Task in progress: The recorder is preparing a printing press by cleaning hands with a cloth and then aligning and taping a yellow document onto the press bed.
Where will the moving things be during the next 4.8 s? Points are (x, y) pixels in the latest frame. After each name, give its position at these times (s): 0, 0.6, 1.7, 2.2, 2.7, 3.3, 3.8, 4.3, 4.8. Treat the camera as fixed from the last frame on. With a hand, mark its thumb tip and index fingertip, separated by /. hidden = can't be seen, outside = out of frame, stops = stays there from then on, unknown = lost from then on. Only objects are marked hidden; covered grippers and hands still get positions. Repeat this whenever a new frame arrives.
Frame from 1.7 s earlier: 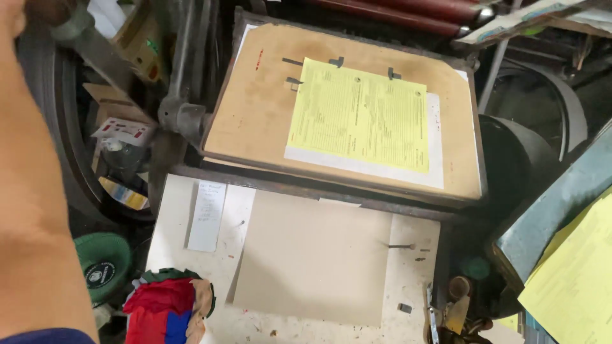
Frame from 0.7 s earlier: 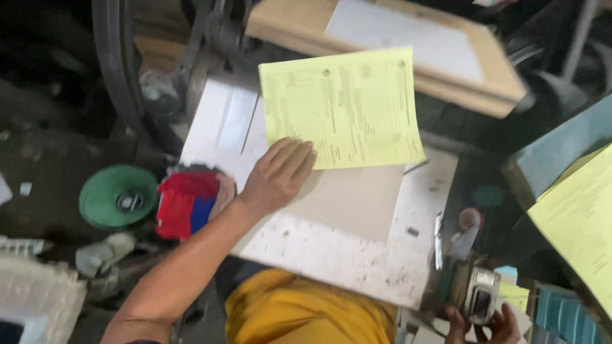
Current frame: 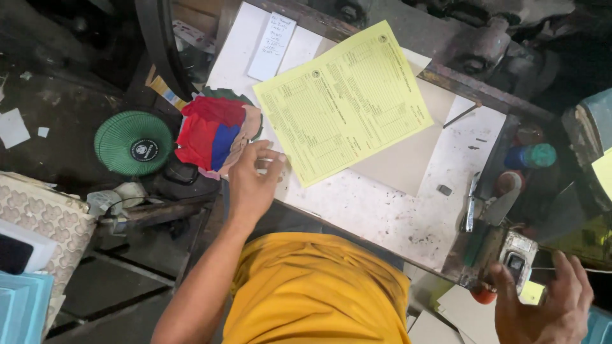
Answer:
yellow printed form: (342, 103) (329, 107) (312, 84) (270, 38) (230, 28) (234, 55) (227, 18) (260, 23) outside
left hand: (283, 158)/(272, 144) (274, 151)/(268, 155) (79, 98)/(120, 105) outside unknown
right hand: (490, 271)/(558, 260) (367, 227)/(374, 205) (397, 148)/(398, 46) (394, 132)/outside unknown

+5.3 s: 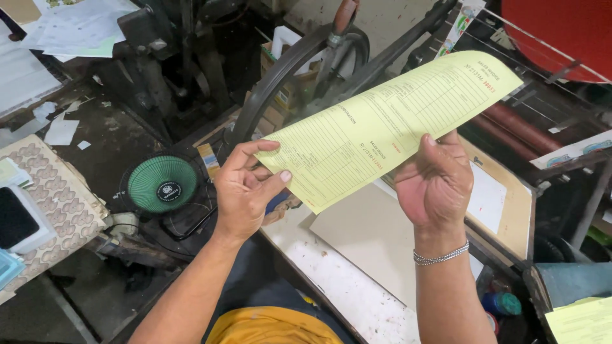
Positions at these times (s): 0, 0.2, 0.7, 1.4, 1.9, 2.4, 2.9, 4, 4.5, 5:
yellow printed form: (382, 126) (390, 139) (386, 146) (379, 157) (381, 159) (382, 162) (388, 164) (385, 161) (388, 162) (390, 165)
left hand: (287, 174)/(277, 144) (293, 182)/(284, 151) (290, 186)/(284, 159) (288, 188)/(282, 161) (289, 191)/(282, 163) (290, 191)/(284, 165) (292, 188)/(289, 160) (293, 185)/(291, 159) (294, 183)/(292, 157) (297, 183)/(295, 156)
right hand: (429, 140)/(428, 104) (435, 153)/(437, 116) (449, 152)/(449, 123) (468, 160)/(471, 131) (468, 162)/(473, 132) (463, 169)/(473, 134) (569, 166)/(499, 119) (571, 164)/(498, 120) (575, 171)/(503, 127) (585, 175)/(508, 127)

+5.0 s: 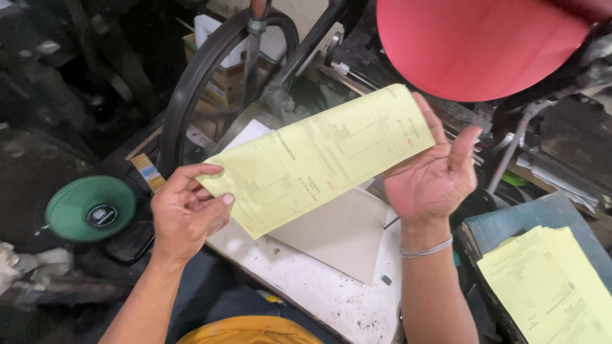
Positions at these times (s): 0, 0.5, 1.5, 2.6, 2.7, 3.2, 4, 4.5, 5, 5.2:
yellow printed form: (318, 158) (323, 164) (323, 154) (324, 163) (324, 161) (323, 164) (344, 155) (340, 146) (336, 140) (338, 138)
left hand: (231, 196)/(220, 168) (236, 203)/(228, 172) (228, 198)/(218, 165) (236, 194)/(222, 164) (236, 194)/(222, 164) (237, 196)/(224, 165) (278, 236)/(251, 200) (285, 234)/(253, 193) (297, 224)/(259, 178) (299, 221)/(261, 175)
right hand: (487, 132)/(417, 98) (476, 141)/(405, 104) (445, 138)/(402, 116) (341, 185)/(353, 144) (339, 185)/(352, 144) (336, 189)/(351, 147) (356, 188)/(362, 132) (379, 178)/(364, 122) (389, 150)/(370, 98) (391, 151)/(372, 100)

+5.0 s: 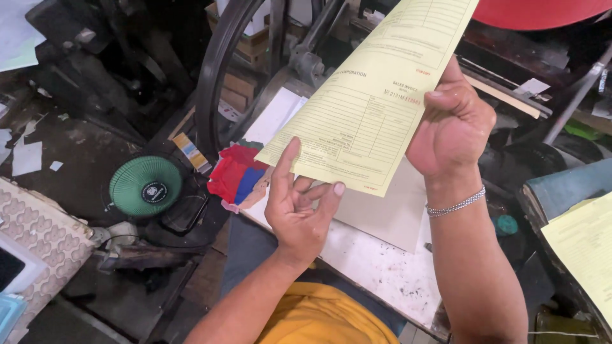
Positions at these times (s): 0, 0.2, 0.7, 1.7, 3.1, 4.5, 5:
yellow printed form: (378, 91) (380, 88) (392, 83) (350, 127) (390, 156) (228, 132) (254, 122)
left hand: (338, 187)/(294, 141) (339, 184)/(297, 137) (347, 179)/(307, 131) (377, 169)/(349, 111) (392, 111)/(379, 118) (252, 176)/(232, 153) (264, 154)/(247, 131)
right hand: (442, 97)/(418, 36) (444, 98)/(420, 39) (448, 100)/(419, 39) (434, 165)/(436, 154) (453, 146)/(460, 137) (366, 285)/(346, 286) (297, 216)/(288, 224)

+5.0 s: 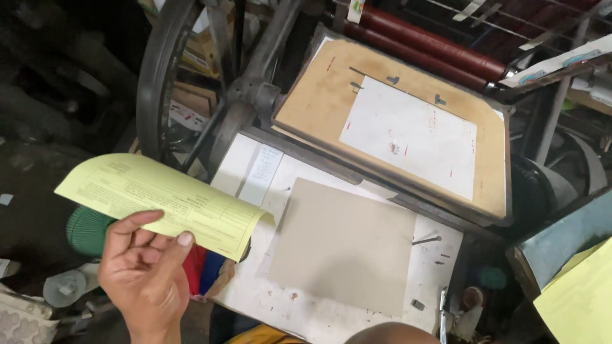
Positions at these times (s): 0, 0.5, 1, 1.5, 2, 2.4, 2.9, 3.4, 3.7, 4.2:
yellow printed form: (163, 199) (227, 168) (285, 134) (369, 178) (391, 175) (407, 125) (407, 124) (401, 116) (405, 116) (399, 115)
left hand: (184, 237)/(155, 213) (245, 178)/(226, 148) (295, 129)/(292, 82) (376, 195)/(389, 104) (351, 157)/(366, 79) (355, 120)/(363, 78) (358, 104)/(357, 81) (327, 99)/(328, 81) (317, 92)/(316, 73) (319, 93)/(318, 76)
right hand: (232, 322)/(228, 320) (270, 241)/(248, 257) (394, 214)/(366, 227) (442, 222)/(399, 209) (503, 208)/(514, 181) (519, 145)/(498, 143) (473, 146)/(473, 142) (465, 126)/(462, 124) (474, 138)/(473, 121) (459, 117)/(466, 118)

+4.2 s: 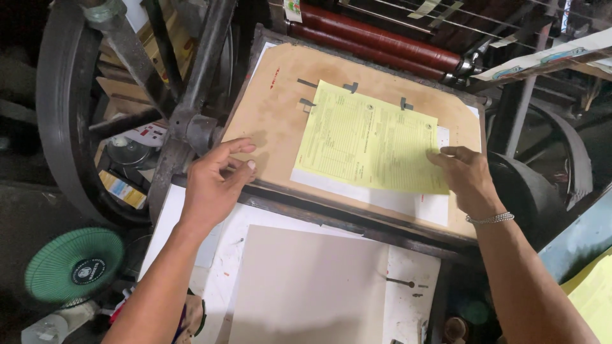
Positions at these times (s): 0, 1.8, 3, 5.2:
yellow printed form: (371, 140) (344, 117) (344, 117) (321, 120)
metal frisket frame with strings and paper strips: (440, 17) (334, 78) (289, 125) hidden
left hand: (252, 165)/(250, 143) (106, 120)/(107, 114) (379, 143)/(374, 146) (381, 169)/(386, 155)
right hand: (432, 156)/(442, 152) (528, 179)/(522, 174) (454, 207)/(439, 208) (513, 159)/(509, 150)

